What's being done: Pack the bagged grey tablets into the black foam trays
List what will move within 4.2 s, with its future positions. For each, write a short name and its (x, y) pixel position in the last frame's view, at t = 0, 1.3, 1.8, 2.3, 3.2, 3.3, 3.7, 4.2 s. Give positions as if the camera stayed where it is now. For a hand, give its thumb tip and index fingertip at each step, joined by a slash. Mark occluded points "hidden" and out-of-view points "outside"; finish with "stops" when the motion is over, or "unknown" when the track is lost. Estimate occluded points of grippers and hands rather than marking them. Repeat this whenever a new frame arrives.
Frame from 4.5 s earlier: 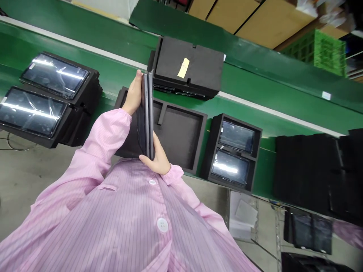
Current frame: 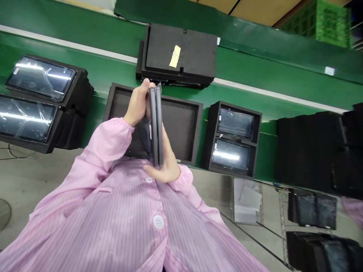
bagged grey tablet: (151, 125) (136, 120) (140, 120) (142, 120) (148, 120) (148, 120) (148, 120) (150, 116)
bagged grey tablet: (159, 125) (144, 119) (146, 120) (148, 119) (159, 115) (160, 115) (158, 116) (160, 113)
left hand: (146, 73)/(150, 100) (123, 73)/(138, 81) (129, 73)/(144, 81) (131, 74)/(146, 81) (142, 75)/(148, 81) (142, 76)/(149, 81) (141, 77)/(149, 83) (145, 77)/(152, 81)

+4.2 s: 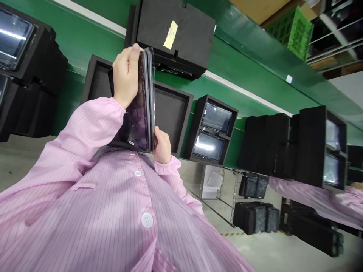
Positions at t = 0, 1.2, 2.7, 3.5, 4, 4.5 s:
bagged grey tablet: (140, 102) (128, 89) (138, 114) (140, 119) (141, 121) (137, 122)
bagged grey tablet: (151, 100) (137, 89) (147, 115) (149, 120) (150, 122) (144, 123)
left hand: (136, 46)/(145, 57) (112, 39)/(131, 54) (147, 102)/(158, 68) (158, 95)/(160, 75) (160, 90)/(162, 75) (151, 88)/(158, 70)
right hand: (155, 125)/(152, 139) (142, 124)/(130, 122) (147, 98)/(150, 78) (159, 88)/(156, 84) (166, 82)/(163, 88) (163, 87)/(154, 85)

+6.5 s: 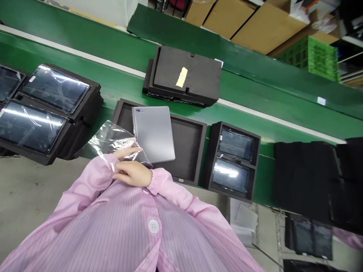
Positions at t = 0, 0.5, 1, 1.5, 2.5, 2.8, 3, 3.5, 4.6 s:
bagged grey tablet: hidden (149, 139) (143, 138) (148, 139) (146, 139) (149, 138) (151, 139) (152, 137) (134, 135)
bagged grey tablet: (154, 134) (153, 135) (171, 140) (215, 152) (177, 145) stops
left hand: (144, 149)/(146, 140) (144, 148)/(144, 141) (139, 146)/(138, 143) (135, 151)/(135, 147) (133, 157)/(137, 147) (134, 157)/(138, 149) (134, 158)/(139, 149) (134, 157)/(136, 149) (124, 143)/(117, 132)
right hand: (111, 179)/(119, 179) (174, 137)/(172, 140) (188, 151)/(183, 152) (220, 168)/(222, 163) (162, 144)/(162, 147) (98, 180)/(100, 184) (98, 185)/(101, 185) (134, 160)/(137, 164) (184, 146)/(190, 140)

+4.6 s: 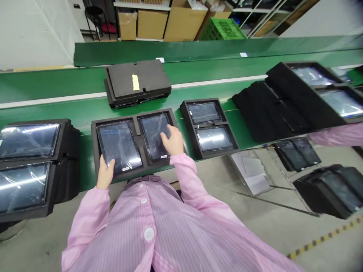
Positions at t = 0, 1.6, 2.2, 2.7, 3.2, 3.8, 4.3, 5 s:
left hand: (112, 158)/(103, 152) (108, 156)/(104, 153) (110, 167)/(98, 164) (111, 172)/(98, 166) stops
right hand: (162, 135)/(164, 128) (225, 141)/(223, 142) (189, 127)/(192, 121) (115, 132)/(116, 127) (117, 131)/(116, 132) (70, 205)/(71, 195) (120, 134)/(119, 132) (160, 122)/(160, 121)

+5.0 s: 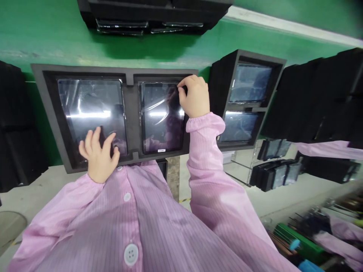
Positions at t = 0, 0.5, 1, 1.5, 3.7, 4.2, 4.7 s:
bagged grey tablet: (94, 117) (94, 117) (94, 117) (94, 117) (98, 120) (84, 148) (94, 142)
bagged grey tablet: (163, 117) (163, 117) (163, 117) (163, 117) hidden (69, 121) (104, 124)
left hand: (116, 148)/(114, 135) (145, 149)/(134, 126) (142, 148)/(133, 126) (146, 150)/(134, 126) (93, 147)/(91, 131) outside/(36, 126) outside
right hand: (177, 88)/(177, 86) (182, 87)/(181, 82) (149, 131)/(146, 131) (165, 136)/(164, 126) unknown

